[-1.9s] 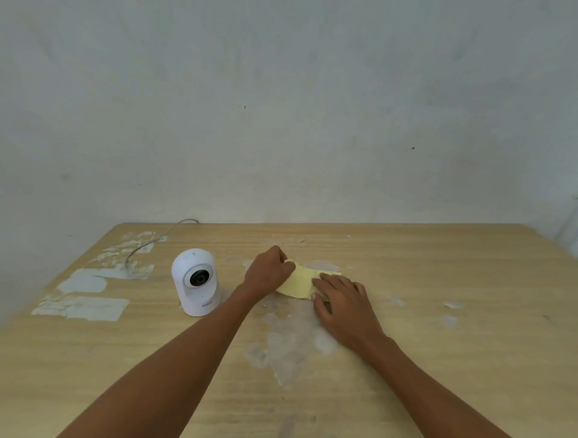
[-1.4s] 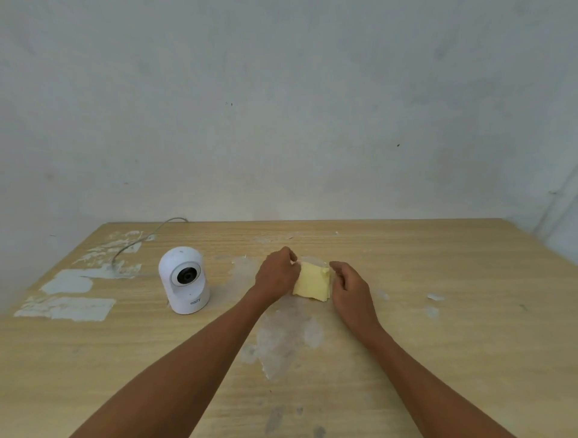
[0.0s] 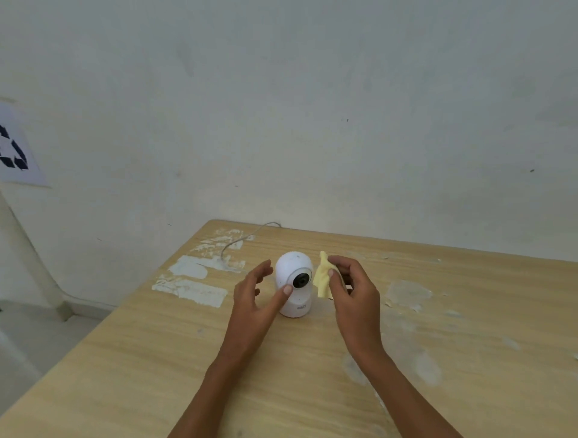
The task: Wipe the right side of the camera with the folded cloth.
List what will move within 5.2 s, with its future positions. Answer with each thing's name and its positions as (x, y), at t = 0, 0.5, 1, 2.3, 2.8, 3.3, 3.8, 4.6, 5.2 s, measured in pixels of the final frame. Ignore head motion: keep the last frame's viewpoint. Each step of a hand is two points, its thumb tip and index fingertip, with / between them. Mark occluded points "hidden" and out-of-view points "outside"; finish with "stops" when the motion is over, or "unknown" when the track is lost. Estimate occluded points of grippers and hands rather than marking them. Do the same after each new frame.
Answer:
yellow cloth: (324, 275) (317, 292) (315, 276) (308, 311) (302, 316) (305, 311) (307, 312) (309, 306) (306, 317)
left hand: (290, 287)/(273, 260) (287, 287)/(281, 263) (288, 286)/(281, 263) (281, 286)/(277, 262) (275, 283)/(276, 259) (276, 283)/(278, 260) (307, 307)/(282, 260) (307, 306)/(285, 261) (308, 306)/(288, 262)
right hand: (334, 272)/(328, 260) (321, 283)/(312, 271) (322, 270)/(315, 258) (314, 306)/(312, 302) (310, 313)/(308, 311) (313, 300)/(310, 299) (317, 299)/(314, 298) (314, 294)/(313, 291) (311, 306)/(310, 305)

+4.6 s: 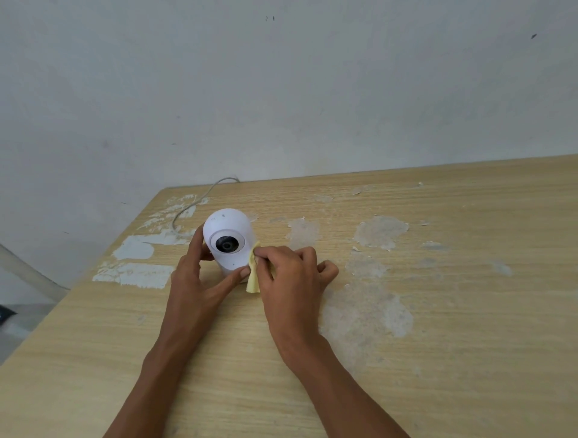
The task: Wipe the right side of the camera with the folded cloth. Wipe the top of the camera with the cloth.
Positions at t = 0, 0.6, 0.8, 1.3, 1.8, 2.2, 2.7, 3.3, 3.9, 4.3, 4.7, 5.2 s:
yellow cloth: (254, 270) (256, 282) (259, 276) (251, 271) (255, 277) (256, 274) (238, 230) (222, 236) (222, 240) (254, 240) (219, 230) (223, 233)
left hand: (250, 271)/(218, 224) (250, 271)/(219, 224) (249, 273)/(218, 224) (248, 272)/(217, 224) (249, 271)/(217, 224) (247, 270)/(210, 223) (249, 268)/(210, 223) (246, 266)/(209, 225) stops
right hand: (259, 255)/(257, 252) (262, 269)/(259, 267) (266, 265)/(264, 262) (257, 257)/(254, 254) (260, 257)/(258, 258) (258, 254)/(255, 254) (241, 214)/(235, 208) (229, 228)/(219, 223) (226, 224)/(218, 216) (257, 221)/(246, 214) (222, 218)/(216, 218) (224, 211)/(221, 209)

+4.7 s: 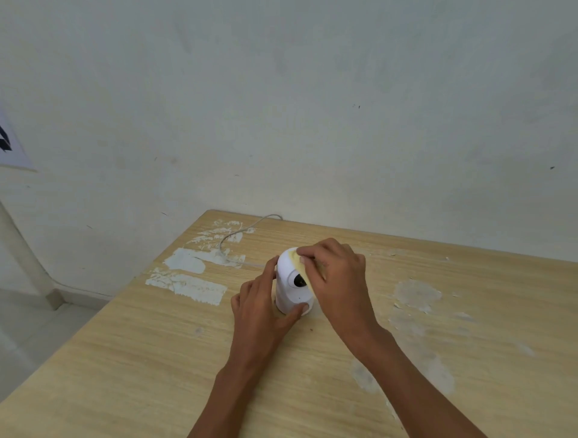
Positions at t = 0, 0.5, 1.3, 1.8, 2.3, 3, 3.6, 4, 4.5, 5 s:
yellow cloth: (301, 266) (301, 268) (277, 233) (293, 248) (298, 247) (274, 272) (275, 301) (277, 301) (274, 286) (277, 283)
left hand: (311, 304)/(279, 256) (308, 302)/(276, 256) (277, 229)/(274, 221) (285, 250)/(293, 241) (295, 260)/(301, 249) (281, 284)/(279, 285) (279, 306)/(277, 306) (280, 309)/(279, 311) (272, 282)/(272, 277) (274, 278)/(275, 271)
right hand: (307, 256)/(297, 254) (308, 250)/(301, 247) (330, 248)/(321, 242) (315, 265)/(310, 255) (315, 264)/(311, 256) (315, 264)/(312, 257) (314, 264)/(311, 258) (313, 264)/(311, 258) (303, 261)/(309, 258) (301, 261)/(296, 245)

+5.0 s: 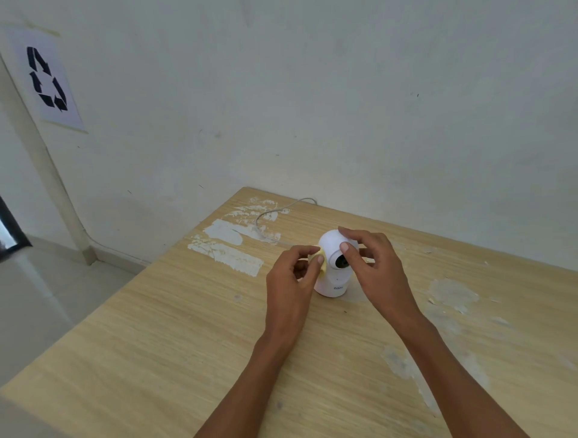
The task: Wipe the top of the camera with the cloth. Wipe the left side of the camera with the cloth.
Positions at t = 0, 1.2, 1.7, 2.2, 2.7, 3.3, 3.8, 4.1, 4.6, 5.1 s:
yellow cloth: (320, 262) (322, 244) (325, 297) (321, 274) (331, 291) (370, 294) (356, 279) (366, 280) (342, 278) (344, 280)
left hand: (318, 256)/(318, 250) (317, 240)/(321, 238) (325, 286)/(324, 287) (330, 282)/(333, 276) (323, 283)/(322, 284) (328, 288)/(314, 248) (337, 291)/(319, 250) stops
right hand: (346, 244)/(341, 228) (345, 244)/(342, 228) (346, 244)/(341, 227) (346, 244)/(341, 225) (372, 269)/(365, 259) (371, 295)/(373, 294) (351, 277)/(350, 276) (361, 278)/(358, 272) (338, 279)/(334, 271) (340, 278)/(341, 276)

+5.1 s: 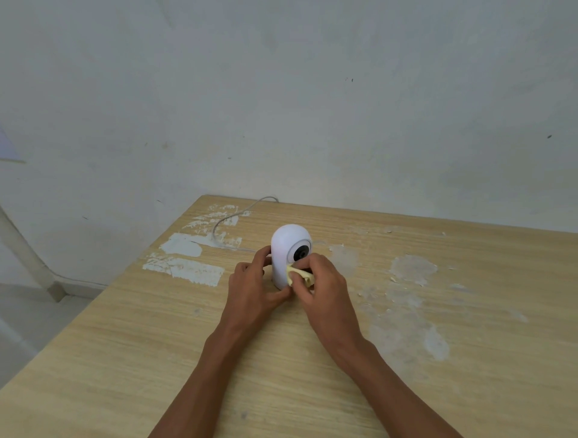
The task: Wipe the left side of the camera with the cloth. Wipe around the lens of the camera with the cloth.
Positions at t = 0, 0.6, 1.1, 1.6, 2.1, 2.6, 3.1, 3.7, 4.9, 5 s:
yellow cloth: (300, 275) (314, 268) (312, 280) (304, 276) (335, 270) (304, 253) (305, 258) (310, 255) (310, 247) (321, 247)
left hand: (296, 285)/(273, 246) (299, 284)/(273, 244) (288, 273)/(288, 257) (310, 284)/(305, 275) (279, 269)/(280, 258) (295, 274)/(278, 241) stops
right hand: (296, 273)/(296, 271) (324, 262)/(322, 259) (325, 278)/(320, 275) (318, 273)/(316, 271) (341, 265)/(345, 263) (300, 261)/(303, 256) (304, 255)/(305, 252) (310, 257)/(309, 252) (309, 247)/(305, 241) (317, 244)/(315, 240)

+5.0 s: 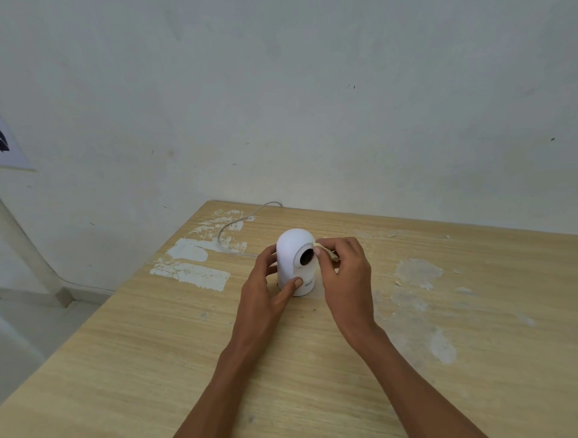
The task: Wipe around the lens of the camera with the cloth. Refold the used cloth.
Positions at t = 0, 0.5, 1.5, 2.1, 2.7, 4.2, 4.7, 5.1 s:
yellow cloth: (326, 251) (299, 266) (308, 291) (282, 283) (260, 275) (323, 295) (384, 290) (418, 296)
left hand: (301, 279)/(282, 246) (295, 278)/(283, 247) (297, 280)/(281, 246) (291, 288)/(287, 268) (263, 278)/(261, 271) (317, 284)/(317, 290) (366, 263)/(381, 282) (409, 274)/(405, 282)
right hand: (322, 248)/(319, 244) (299, 274)/(296, 267) (307, 282)/(306, 281) (299, 272)/(296, 271) (298, 248)/(290, 227) (324, 278)/(321, 275) (408, 273)/(398, 285) (439, 280)/(429, 286)

